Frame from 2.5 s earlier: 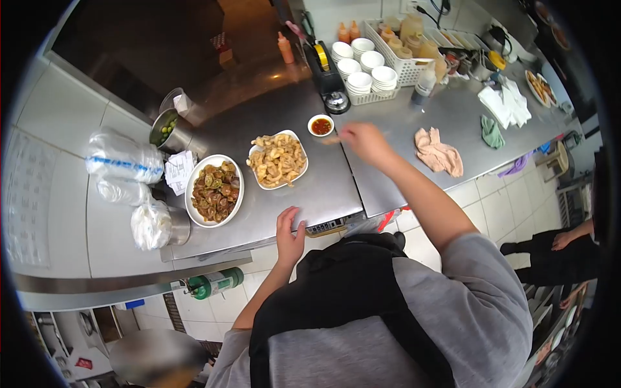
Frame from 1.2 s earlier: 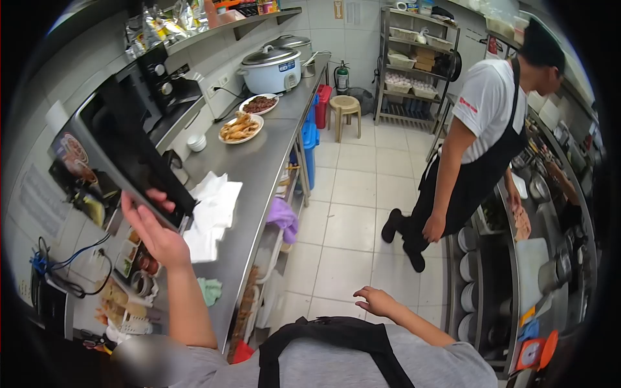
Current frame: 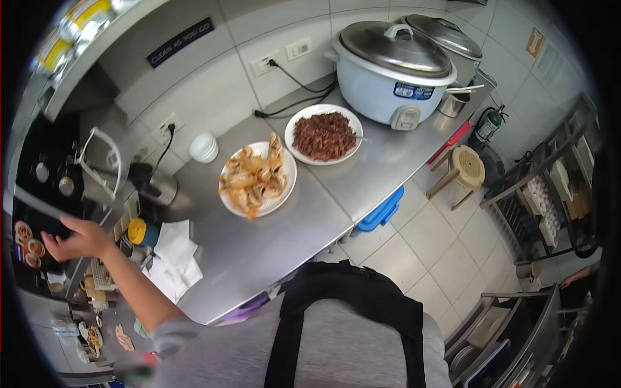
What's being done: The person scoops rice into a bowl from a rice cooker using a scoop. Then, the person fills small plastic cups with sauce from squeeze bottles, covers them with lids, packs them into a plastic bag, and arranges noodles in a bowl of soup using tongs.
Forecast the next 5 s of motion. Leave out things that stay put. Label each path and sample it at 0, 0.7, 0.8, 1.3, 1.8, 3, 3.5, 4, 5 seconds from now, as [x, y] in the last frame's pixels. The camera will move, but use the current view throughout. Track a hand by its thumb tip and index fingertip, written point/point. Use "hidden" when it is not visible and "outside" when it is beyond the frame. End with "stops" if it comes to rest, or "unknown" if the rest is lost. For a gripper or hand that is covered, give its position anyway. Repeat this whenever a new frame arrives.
white rice bowl: [204, 145] [210, 148] [205, 148] [322, 171] [426, 179] [370, 30] [367, 32] [370, 33] [387, 35]
white rice paddle: [458, 91] [458, 91] [458, 91] [451, 88] [444, 41] [401, 17] [395, 37] [410, 65] [406, 13]
steel rice cooker lid: [395, 48] [395, 48] [395, 48] [395, 48] [395, 48] [436, 33] stops
left hand: [63, 212]/[47, 229] [210, 143]/[205, 145] [201, 139]/[196, 142] [300, 167]/[312, 152] [403, 184]/[413, 168] [357, 22]/[352, 25] [365, 23]/[347, 29] [374, 24]/[352, 28] [371, 23]/[379, 28]
right hand: [412, 330]/[412, 335] [475, 143]/[475, 146] [471, 113]/[472, 114] [456, 85]/[456, 85] [458, 48]/[457, 48] [419, 20]/[412, 15] [400, 39]/[398, 38] [418, 62]/[418, 61] [415, 22]/[412, 19]

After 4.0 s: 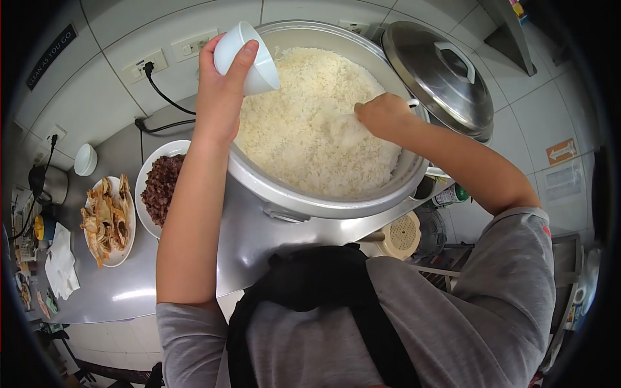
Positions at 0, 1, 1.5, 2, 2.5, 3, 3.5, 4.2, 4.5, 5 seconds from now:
white rice bowl: [246, 59] [293, 66] [292, 74] [155, 84] [125, 149] [123, 137] stops
white rice bowl: [85, 159] [85, 159] [85, 159] [85, 159] [85, 159] [83, 157] [69, 141] [215, 265] [238, 279] [288, 81]
white rice paddle: [355, 116] [377, 23] [396, 61] [412, 104] [407, 123] [390, 124] [379, 111] [330, 124] [339, 157] [352, 40]
left hand: [252, 42]/[229, 38] [253, 35]/[292, 44] [319, 83]/[300, 51] [163, 68]/[138, 56] [112, 147]/[115, 151] [90, 157]/[89, 162] [76, 171]/[76, 156] [175, 261]/[203, 230] [192, 281]/[224, 251] [238, 50]/[282, 50]
right hand: [370, 119]/[372, 115] [383, 54]/[381, 44] [403, 82]/[405, 79] [427, 119]/[423, 111] [416, 136]/[416, 138] [397, 133]/[399, 131] [391, 121]/[389, 115] [343, 129]/[354, 121] [352, 164]/[363, 154] [383, 60]/[387, 60]

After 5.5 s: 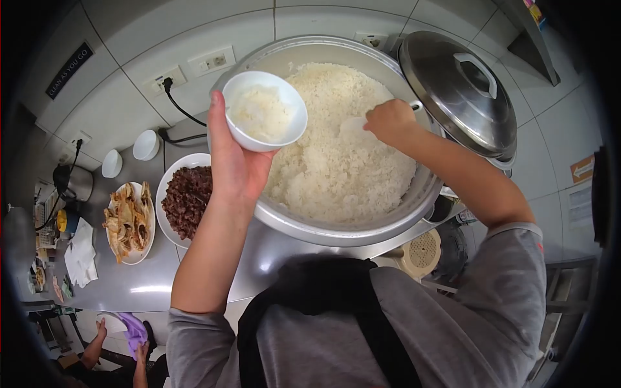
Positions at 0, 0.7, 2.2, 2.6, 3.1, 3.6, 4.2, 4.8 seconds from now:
white rice bowl: [264, 111] [270, 116] [272, 106] [279, 106] [285, 111] [281, 102] [279, 102] [283, 106]
white rice paddle: [358, 126] [347, 187] [358, 188] [328, 71] [321, 66] [341, 145] [373, 108] [294, 98]
left hand: [209, 96]/[253, 85] [225, 94]/[258, 82] [227, 90]/[264, 74] [234, 89]/[273, 77] [239, 84]/[289, 76] [237, 81]/[281, 81] [234, 84]/[278, 74] unknown
right hand: [369, 127]/[382, 125] [354, 191]/[368, 191] [368, 186]/[388, 192] [361, 100]/[355, 80] [376, 87]/[348, 63] [354, 152]/[364, 151] [385, 136]/[393, 144] [371, 125]/[330, 79]

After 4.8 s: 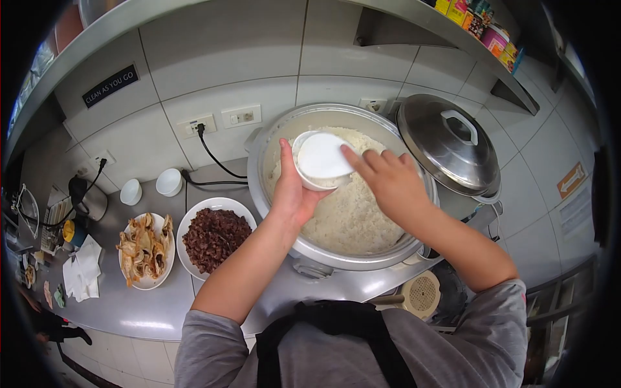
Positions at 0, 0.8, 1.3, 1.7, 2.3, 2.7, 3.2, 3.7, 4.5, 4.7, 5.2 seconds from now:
white rice bowl: [319, 161] [324, 165] [303, 156] [303, 155] [317, 169] [329, 179] [333, 189] [302, 212] [303, 176] [304, 175] [327, 174]
white rice paddle: [328, 156] [350, 143] [366, 140] [355, 128] [354, 153] [405, 145] [445, 235] [442, 233] [443, 230] [457, 241] [363, 208]
right hand: [380, 175]/[354, 143] [377, 163]/[366, 140] [370, 184]/[362, 164] [358, 178]/[353, 148] [405, 172]/[383, 142] [407, 173]/[396, 142] [463, 247]/[459, 236] [450, 228]/[448, 226] [461, 235]/[456, 226] [478, 240]/[475, 234] [380, 203]/[384, 200]

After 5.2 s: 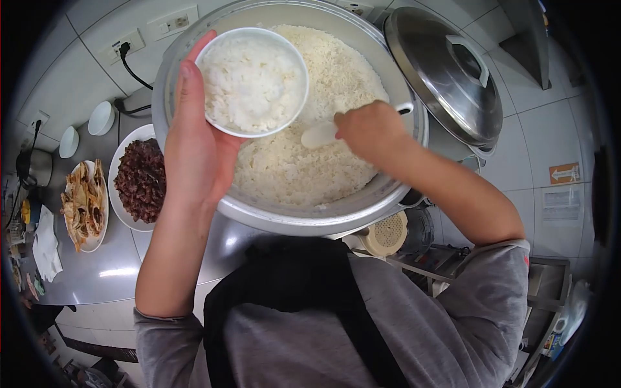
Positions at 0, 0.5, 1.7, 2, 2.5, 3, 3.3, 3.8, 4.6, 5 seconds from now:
white rice bowl: [251, 82] [251, 82] [234, 76] [234, 80] [262, 93] [262, 83] [252, 67] [183, 157] [244, 347] [233, 375]
white rice paddle: [323, 134] [342, 150] [358, 66] [256, 73] [273, 83] [285, 66] [497, 88] [414, 185] [413, 197] [413, 197]
steel rice cooker lid: [445, 78] [445, 78] [445, 78] [445, 78] [445, 78] [445, 78] [445, 78] [445, 78] [423, 77] [320, 113]
left hand: [178, 61]/[218, 38] [179, 62]/[221, 37] [162, 70]/[197, 39] [170, 70]/[204, 42] [199, 61]/[238, 48] [193, 68]/[218, 44] [154, 74]/[185, 52] [94, 176]/[147, 100] [225, 357]/[218, 331] [218, 382]/[207, 358]
right hand: [348, 130]/[355, 126] [364, 145]/[377, 137] [365, 95]/[382, 97] [321, 131]/[295, 78] [361, 102]/[298, 67] [335, 106]/[295, 70] [487, 145]/[487, 124] [421, 193]/[421, 178] [456, 24]/outside [337, 34]/[311, 7]

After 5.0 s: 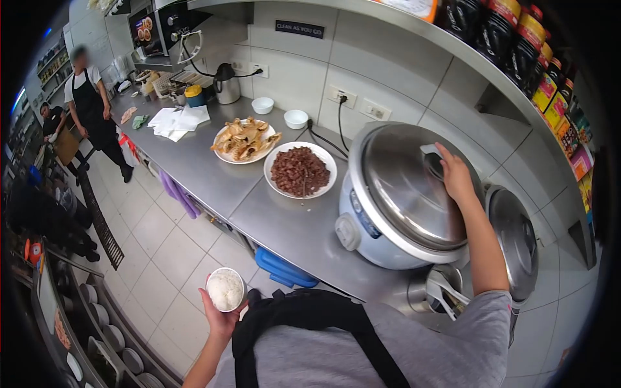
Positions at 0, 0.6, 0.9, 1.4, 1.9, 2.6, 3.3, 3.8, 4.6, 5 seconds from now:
white rice bowl: [225, 290] [120, 263] [102, 247] [83, 229] [71, 159] [103, 102] [130, 87] stops
steel rice cooker lid: [421, 184] [424, 173] [400, 154] stops
green cloth: [141, 121] [141, 121] [141, 121] [141, 121] [137, 124] [145, 102] [129, 128] [161, 109] [121, 115] hidden
peach cloth: [128, 114] [128, 114] [128, 114] [128, 114] [128, 114] [128, 114] [128, 114] [127, 113] [122, 103] [128, 113]
left hand: [197, 288]/[212, 274] [112, 269]/[122, 258] [97, 257]/[103, 250] [74, 241]/[82, 239] [65, 168]/[71, 167] [99, 107]/[105, 107] [129, 90]/[127, 91] [121, 116]/[125, 112] [114, 96]/[118, 93] [113, 24]/[113, 22]
right hand: [443, 161]/[439, 144] [450, 164]/[455, 152] [238, 126]/[236, 117] [105, 187]/[105, 189] [133, 122]/[133, 114] [140, 104]/[140, 102] [127, 115]/[129, 117] [152, 106]/[156, 101] [123, 101]/[126, 101] [123, 112]/[128, 107]

